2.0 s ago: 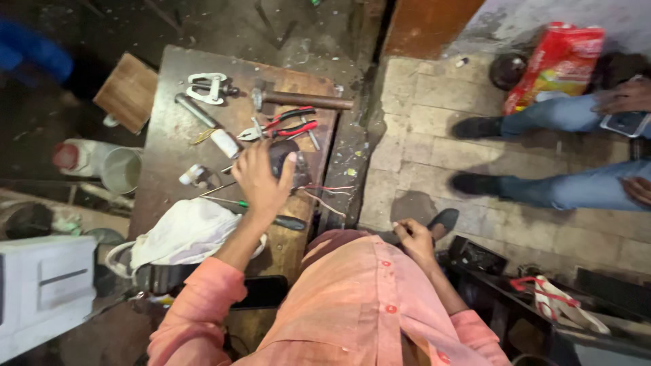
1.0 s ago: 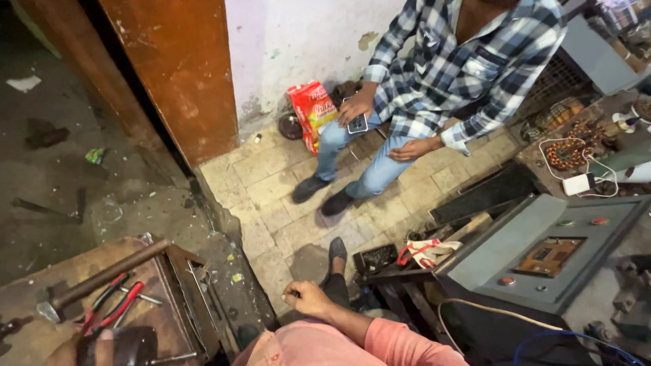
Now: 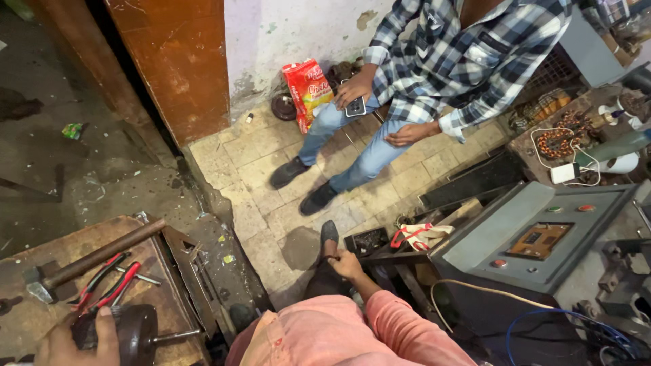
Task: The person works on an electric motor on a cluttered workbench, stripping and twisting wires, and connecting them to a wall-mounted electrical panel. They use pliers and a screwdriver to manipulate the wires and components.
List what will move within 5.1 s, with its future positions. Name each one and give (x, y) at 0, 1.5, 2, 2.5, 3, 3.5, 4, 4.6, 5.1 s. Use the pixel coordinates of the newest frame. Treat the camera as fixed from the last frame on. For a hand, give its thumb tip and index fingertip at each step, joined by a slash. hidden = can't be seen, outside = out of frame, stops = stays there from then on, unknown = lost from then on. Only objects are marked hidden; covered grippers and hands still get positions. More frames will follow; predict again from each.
dark electric motor with shaft and wires: (124, 334) hidden hidden (145, 335) outside outside outside (139, 323) (133, 327)
right hand: (326, 257)/(332, 254) (329, 261)/(336, 259) (350, 236)/(356, 233) (333, 231)/(336, 225) (326, 115)/(331, 110) (312, 114)/(308, 116) (180, 297)/(175, 297) (252, 267)/(249, 266) (169, 335)/(164, 324)

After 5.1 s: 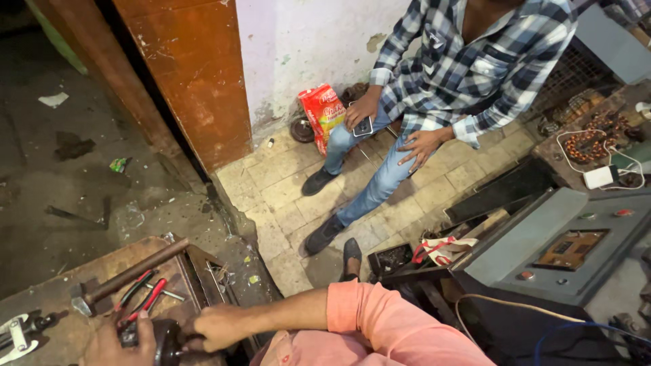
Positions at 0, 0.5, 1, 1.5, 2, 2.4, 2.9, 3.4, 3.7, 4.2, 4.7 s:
dark electric motor with shaft and wires: (155, 341) (156, 340) (155, 337) (143, 355) (158, 350) stops
left hand: (142, 313)/(119, 313) (139, 316)/(121, 320) (137, 317)/(124, 319) (130, 313)/(116, 319) (136, 331)/(123, 329) (134, 331)/(125, 331) (132, 330)/(124, 330) (132, 329)/(123, 330) (132, 329)/(122, 330) (132, 325)/(122, 329) (133, 322)/(115, 323)
right hand: (189, 350)/(185, 340) (200, 355)/(189, 345) (218, 326)/(203, 319) (208, 314)/(215, 315) (210, 340)/(205, 326) (198, 323)/(210, 335) (204, 339)/(207, 324) (200, 333)/(211, 325) (199, 336)/(200, 330) (204, 340)/(208, 321) (197, 329)/(206, 324)

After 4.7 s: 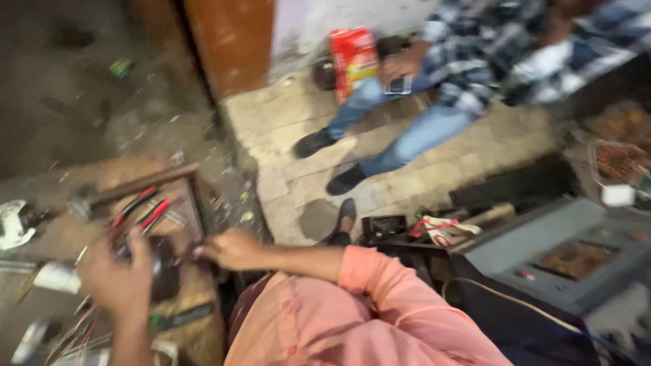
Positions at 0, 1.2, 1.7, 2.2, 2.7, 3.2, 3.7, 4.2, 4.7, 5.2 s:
dark electric motor with shaft and wires: (155, 267) (137, 288) (144, 264) (138, 271) (143, 263) (146, 260) (149, 259) (138, 271) (128, 286) (128, 281)
left hand: (134, 238)/(115, 235) (118, 243)/(106, 241) outside (184, 301)/(118, 319) (187, 340)/(132, 358) outside (71, 335)/(27, 335) outside (104, 354)/outside (144, 353)/(135, 358)
right hand: (197, 256)/(205, 253) (203, 254)/(208, 249) (212, 256)/(206, 239) (210, 239)/(218, 242) (198, 256)/(202, 255) (211, 253)/(210, 248) (227, 247)/(222, 241) (212, 264)/(205, 247) (188, 287)/(169, 255) (182, 265)/(125, 275)

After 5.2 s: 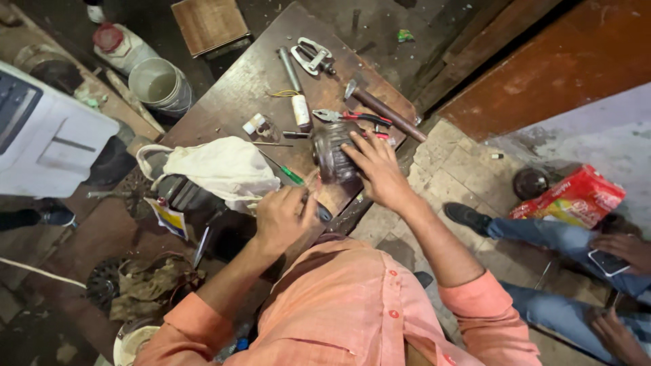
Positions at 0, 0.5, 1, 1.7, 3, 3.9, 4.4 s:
dark electric motor with shaft and wires: (339, 151) (352, 151) (342, 154) (329, 162) stops
white cylindrical capacitor with yellow wires: (301, 110) (301, 110) (301, 110) (301, 110) (376, 222) (396, 233) (383, 231)
left hand: (312, 196)/(305, 192) (343, 157)/(338, 122) (347, 182)/(319, 133) (295, 113)/(280, 107) (378, 221)/(386, 206) (422, 217)/(426, 216) (405, 212)/(408, 206)
right hand: (366, 179)/(346, 147) (350, 183)/(354, 155) (363, 175)/(366, 147) (410, 196)/(411, 189) (403, 213)/(397, 201) (444, 210)/(433, 202) (420, 208)/(419, 201)

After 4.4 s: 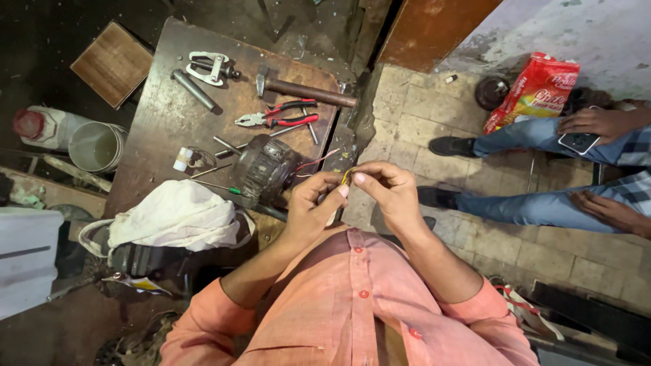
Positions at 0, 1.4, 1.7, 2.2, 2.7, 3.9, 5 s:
white cylindrical capacitor with yellow wires: (333, 216) (278, 236) (284, 228) hidden hidden hidden hidden
left hand: (344, 189)/(347, 182) (276, 204)/(277, 203) (283, 198)/(284, 197) (309, 193)/(310, 191) (323, 202)/(325, 200) (322, 207)/(321, 199) (317, 207)/(318, 202)
right hand: (359, 178)/(357, 171) (342, 156)/(345, 134) (340, 158)/(342, 151) (326, 194)/(328, 187) (334, 205)/(328, 200) (336, 207)/(338, 194) (329, 211)/(329, 206)

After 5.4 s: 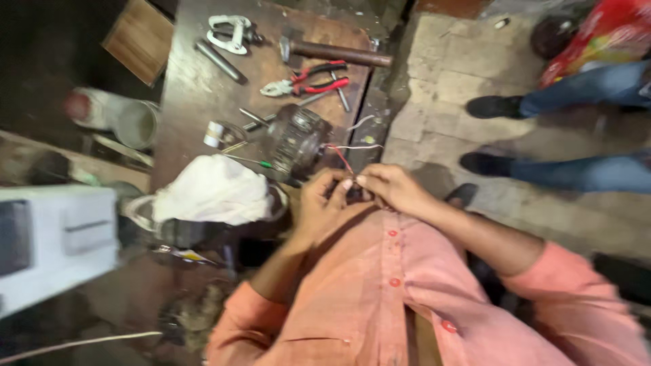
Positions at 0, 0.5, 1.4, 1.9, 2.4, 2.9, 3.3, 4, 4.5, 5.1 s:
left hand: (348, 182)/(349, 179) (351, 180)/(349, 175) (337, 176)/(347, 173) (363, 180)/(364, 177) (362, 180)/(363, 174) (362, 181)/(362, 171) (361, 179)/(361, 169) (360, 183)/(362, 172) (358, 187)/(359, 177) (360, 193)/(357, 183)
right hand: (361, 183)/(362, 179) (366, 186)/(366, 181) (362, 153)/(359, 144) (375, 180)/(373, 173) (372, 182)/(370, 178) (374, 177)/(373, 159) (375, 175)/(376, 169) (371, 176)/(373, 173) (376, 177)/(374, 173) (317, 218)/(310, 199)

